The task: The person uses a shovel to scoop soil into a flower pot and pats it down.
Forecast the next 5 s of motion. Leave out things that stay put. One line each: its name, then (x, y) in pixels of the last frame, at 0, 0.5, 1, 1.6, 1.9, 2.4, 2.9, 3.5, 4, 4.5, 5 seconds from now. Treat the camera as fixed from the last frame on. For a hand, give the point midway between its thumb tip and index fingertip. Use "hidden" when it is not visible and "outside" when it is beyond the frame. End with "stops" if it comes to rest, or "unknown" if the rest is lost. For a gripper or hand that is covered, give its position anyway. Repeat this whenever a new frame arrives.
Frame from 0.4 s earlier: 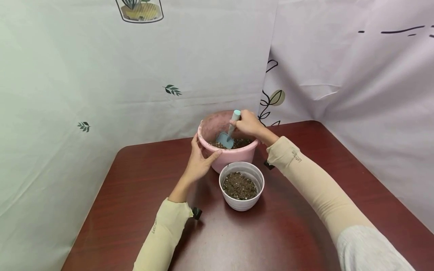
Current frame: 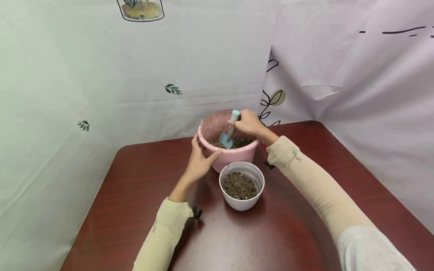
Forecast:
small light blue shovel: (230, 131) (229, 131) (229, 131) (231, 130) (231, 130) (238, 128) (241, 128) (245, 124) (255, 127) (263, 153) (259, 163)
left hand: (206, 141) (206, 141) (206, 140) (205, 141) (206, 141) (205, 141) (205, 141) (204, 144) (221, 178) (228, 184) (229, 184)
right hand: (229, 123) (226, 128) (226, 127) (229, 124) (228, 126) (239, 120) (245, 118) (252, 112) (265, 113) (272, 141) (265, 152)

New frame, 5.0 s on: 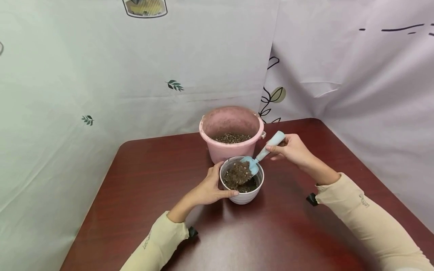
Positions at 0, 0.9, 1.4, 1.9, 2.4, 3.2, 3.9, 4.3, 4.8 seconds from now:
small light blue shovel: (259, 158) (265, 151) (268, 140) (252, 114) (230, 118) (230, 124) (230, 127) stops
left hand: (229, 178) (229, 178) (214, 161) (206, 135) stops
right hand: (265, 147) (267, 142) (276, 127) (260, 101) (230, 110) (229, 117) stops

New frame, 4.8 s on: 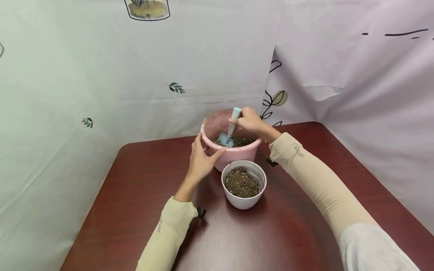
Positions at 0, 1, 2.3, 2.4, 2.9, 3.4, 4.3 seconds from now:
small light blue shovel: (231, 130) (237, 130) (252, 120) (254, 119) (266, 140) (266, 159) (269, 151)
left hand: (210, 139) (209, 139) (214, 151) (220, 160) (232, 181) stops
right hand: (229, 121) (240, 116) (262, 105) (265, 104) (277, 123) (274, 144) (274, 142)

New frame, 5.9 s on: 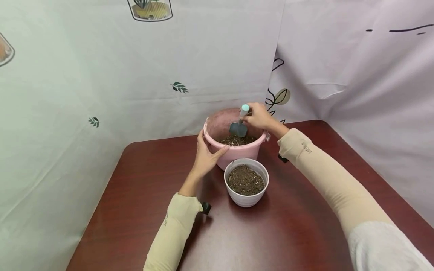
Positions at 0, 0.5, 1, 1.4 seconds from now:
small light blue shovel: (241, 121) (237, 128) stops
right hand: (238, 114) (235, 122) stops

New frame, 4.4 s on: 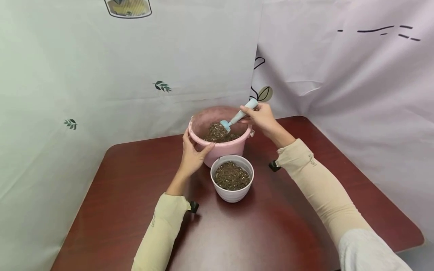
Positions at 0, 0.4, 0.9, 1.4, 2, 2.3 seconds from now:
small light blue shovel: (233, 121) (241, 116) (250, 132) (248, 156) (255, 151) hidden
left hand: (197, 135) (200, 149) (219, 177) stops
right hand: (239, 107) (249, 101) (261, 115) (256, 141) (260, 140) unknown

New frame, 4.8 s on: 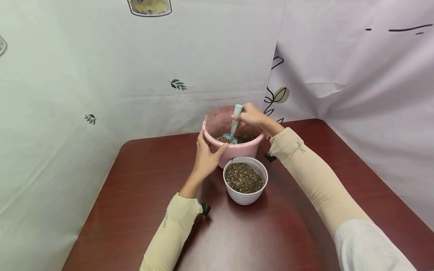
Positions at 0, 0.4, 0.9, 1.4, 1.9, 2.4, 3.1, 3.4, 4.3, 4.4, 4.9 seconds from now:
small light blue shovel: (233, 129) (235, 128) (248, 122) (252, 121) (257, 120) (269, 134) (271, 152) (272, 155) (274, 147) (274, 147) hidden
left hand: (211, 135) (211, 136) (211, 136) (210, 138) (232, 176) (233, 178) (234, 177) (234, 178) (234, 178) (230, 176) unknown
right hand: (231, 119) (234, 116) (253, 108) (261, 105) (269, 104) (281, 117) (279, 138) (279, 140) (279, 135) (280, 133) unknown

